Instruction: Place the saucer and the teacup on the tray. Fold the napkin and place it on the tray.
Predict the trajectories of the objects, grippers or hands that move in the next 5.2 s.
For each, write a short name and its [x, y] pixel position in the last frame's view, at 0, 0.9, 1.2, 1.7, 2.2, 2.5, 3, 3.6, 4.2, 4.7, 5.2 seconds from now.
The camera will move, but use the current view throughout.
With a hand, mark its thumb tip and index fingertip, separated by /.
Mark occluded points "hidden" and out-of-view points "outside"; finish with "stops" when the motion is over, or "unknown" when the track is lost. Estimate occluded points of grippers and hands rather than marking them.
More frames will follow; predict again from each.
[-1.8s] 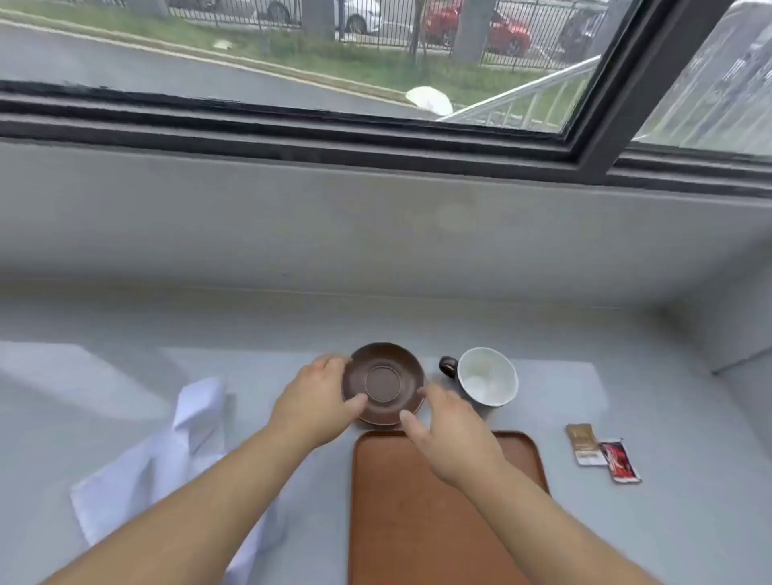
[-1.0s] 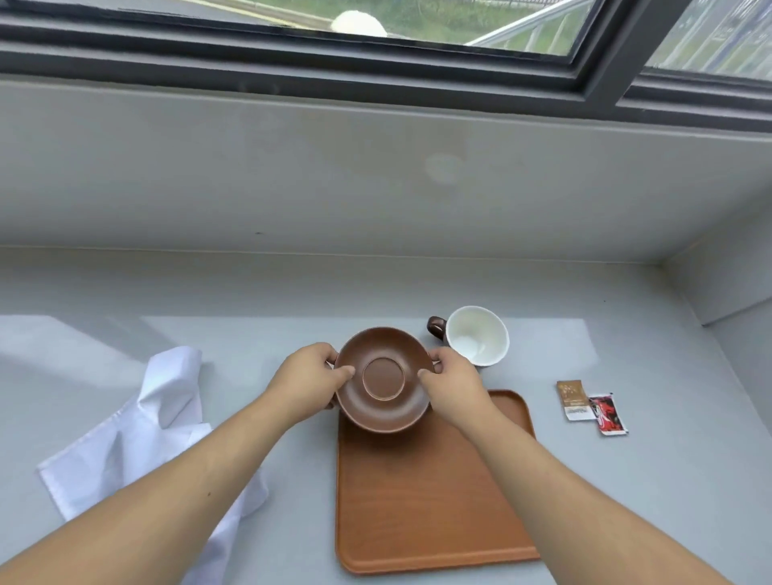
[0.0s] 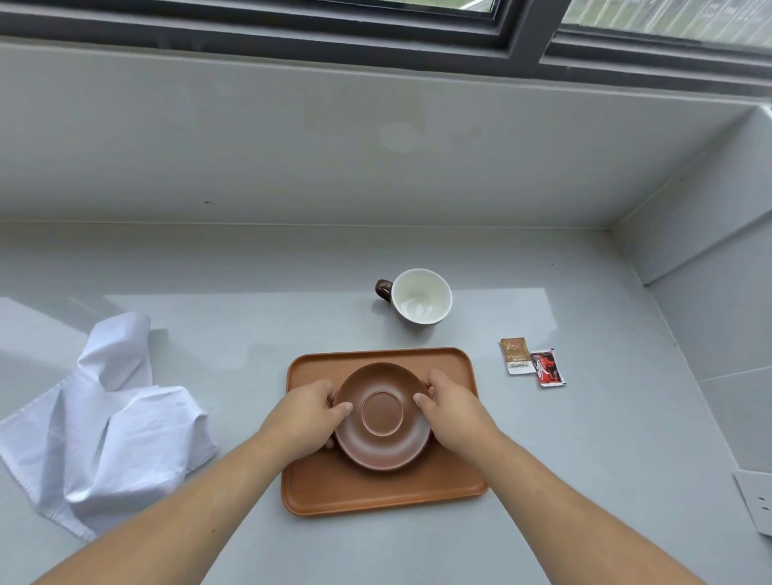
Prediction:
brown teacup with white interior: [421, 298] [422, 296] [418, 301] [389, 374] [388, 418] [387, 412] [379, 419] [349, 424] stops
white cloth napkin: [111, 431] [111, 431] [111, 431] [111, 431] [111, 431] [111, 431] [111, 431] [111, 431] [107, 425] [50, 408] [10, 383]
left hand: [347, 404]/[331, 413] [382, 304]/[383, 269] [377, 296]/[381, 290] [339, 381]/[332, 382] [340, 427]/[336, 427] [338, 421]/[336, 419] [304, 430]/[302, 401] [118, 486]/[125, 410] [90, 464]/[104, 394] [33, 466]/[46, 455] outside
right hand: [419, 393]/[424, 390] [440, 305]/[442, 304] [442, 312]/[437, 306] [418, 376]/[409, 358] [418, 417]/[407, 399] [417, 410]/[409, 394] [389, 395]/[389, 368] [169, 474]/[165, 420] [101, 543]/[117, 486] [38, 454]/[40, 457] [67, 281]/[67, 289]

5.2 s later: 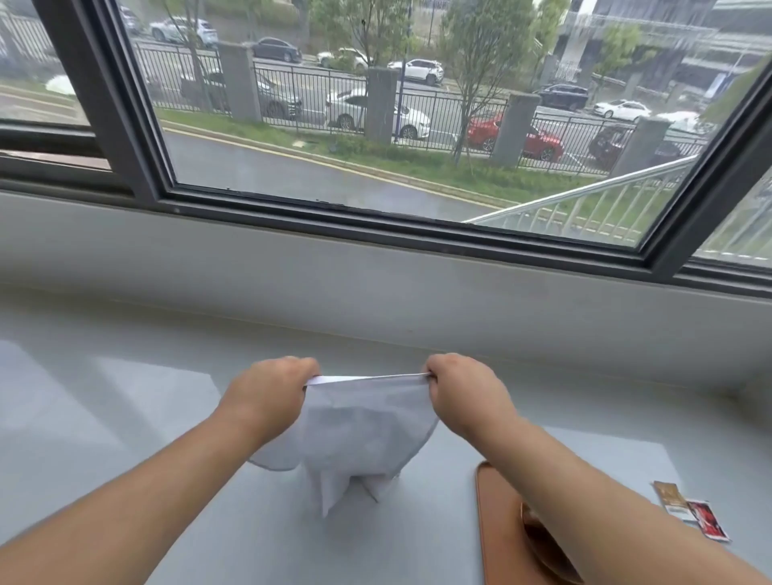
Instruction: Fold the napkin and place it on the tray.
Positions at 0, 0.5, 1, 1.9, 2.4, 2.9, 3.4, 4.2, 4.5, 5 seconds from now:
white cloth napkin: [356, 434] [373, 392] [404, 260] [358, 510] [356, 528] [359, 503] [354, 499] [353, 483] [352, 484] [360, 495]
left hand: [294, 381]/[311, 379] [270, 310]/[269, 316] [275, 189]/[260, 193] [222, 569]/outside [250, 497]/[239, 513] [284, 452]/[279, 454] [275, 447]/[268, 448] [265, 436]/[255, 443] [264, 435]/[258, 431] [289, 561]/[291, 488]
right hand: [439, 377]/[432, 382] [481, 314]/[485, 328] [565, 217]/[565, 234] [471, 558]/[471, 569] [474, 507]/[476, 520] [459, 475]/[459, 487] [453, 467]/[453, 479] [444, 423]/[446, 433] [451, 428]/[450, 427] [435, 553]/[432, 510]

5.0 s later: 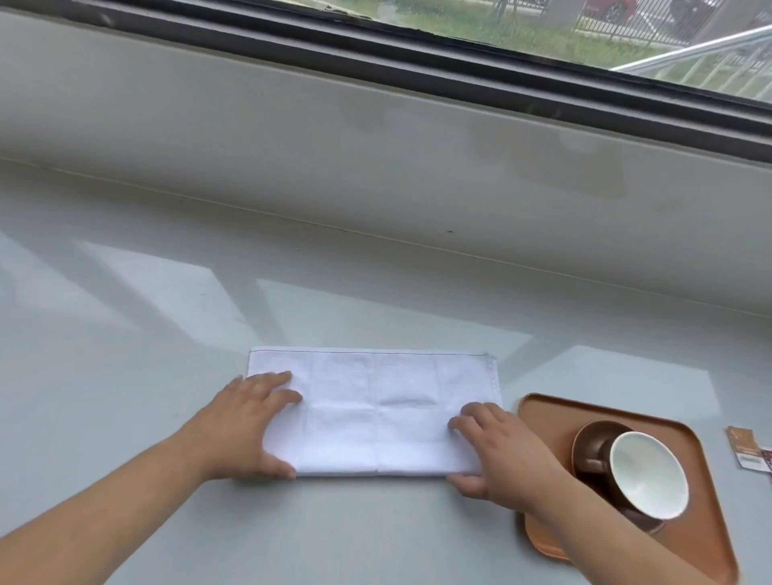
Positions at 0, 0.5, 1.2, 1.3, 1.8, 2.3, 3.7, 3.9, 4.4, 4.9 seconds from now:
white cloth napkin: [376, 411] [366, 402] [369, 371] [368, 371] [360, 372] [368, 398] [416, 430] [414, 422] [419, 420] [425, 420]
left hand: [295, 473]/[299, 396] [258, 447]/[267, 426] [273, 343]/[261, 352] [276, 340]/[265, 345] [277, 356]/[262, 353] [269, 426]/[275, 417] [415, 447]/[408, 405] [409, 439]/[410, 380] [407, 383]/[401, 381] [394, 484]/[400, 441]
right hand: [457, 479]/[456, 433] [481, 447]/[478, 448] [477, 347]/[485, 356] [475, 346]/[482, 354] [442, 380]/[443, 360] [326, 485]/[327, 421] [440, 416]/[429, 412] [445, 405]/[434, 399] [449, 390]/[453, 402] [433, 456]/[441, 436]

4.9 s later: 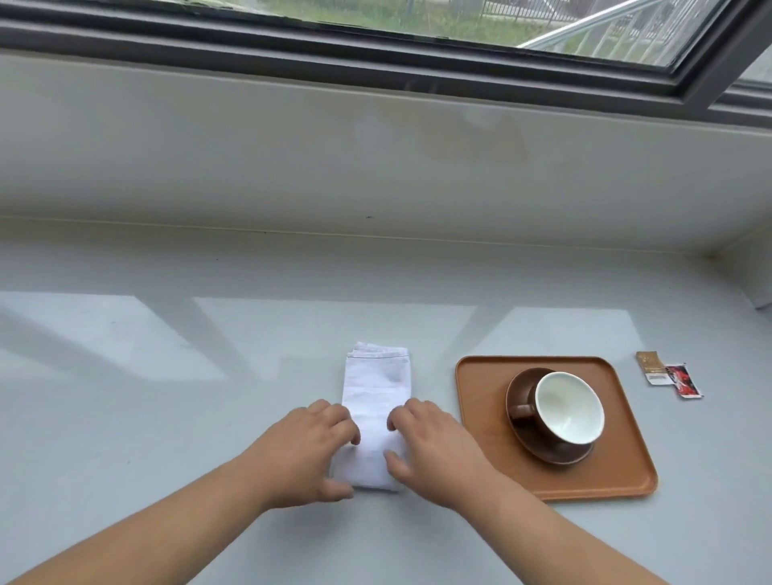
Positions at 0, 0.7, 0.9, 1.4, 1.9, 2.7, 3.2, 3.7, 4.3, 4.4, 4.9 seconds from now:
white cloth napkin: [375, 416] [368, 427] [373, 412] [376, 399] [366, 410] [364, 433] [407, 420] [465, 443] [468, 444] [469, 446] [480, 454]
left hand: [353, 491]/[354, 443] [332, 472]/[341, 461] [350, 434]/[343, 428] [354, 392]/[347, 399] [345, 413]/[337, 374] [341, 428]/[331, 410] [392, 424]/[386, 416] [455, 460]/[432, 463] [469, 458]/[441, 454] [467, 458]/[440, 453] [482, 465]/[452, 458]
right hand: [388, 452]/[394, 428] [389, 481]/[394, 469] [396, 455]/[402, 453] [400, 390]/[414, 400] [385, 394]/[397, 394] [384, 434]/[390, 427] [427, 405]/[424, 394] [487, 409]/[491, 410] [488, 401]/[496, 404] [488, 403]/[495, 405] [502, 412]/[503, 408]

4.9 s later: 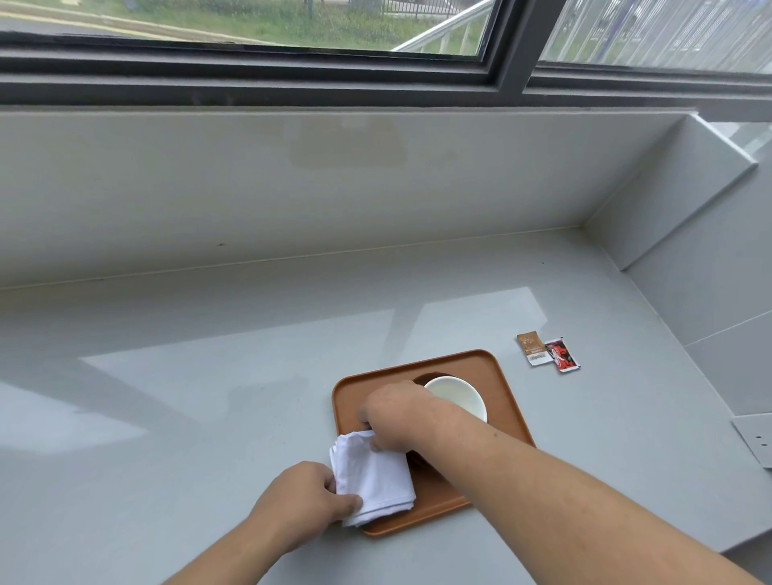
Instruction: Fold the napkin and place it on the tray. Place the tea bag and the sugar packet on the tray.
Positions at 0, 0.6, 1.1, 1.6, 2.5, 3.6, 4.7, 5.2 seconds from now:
white cloth napkin: [373, 479] [381, 481] [380, 483] [362, 461] stops
tan and white sugar packet: [533, 349] [533, 349] [533, 349] [536, 348] [540, 346] [473, 350] [465, 365] [462, 367]
red tea bag packet: [562, 355] [562, 355] [562, 355] [562, 355] [564, 352] [502, 356] [487, 372] [486, 378]
left hand: [355, 501]/[320, 502] [366, 501]/[332, 510] [365, 489]/[329, 501] [435, 359]/[424, 327] [555, 351]/[526, 329] [474, 344]/[472, 340] [465, 368]/[449, 351] [462, 362]/[447, 349]
right hand: [377, 434]/[381, 428] [349, 442]/[382, 434] [348, 435]/[370, 412] [501, 348]/[508, 330] [564, 358]/[582, 357] [511, 341]/[496, 342] [491, 348]/[484, 349] [483, 362]/[504, 359]

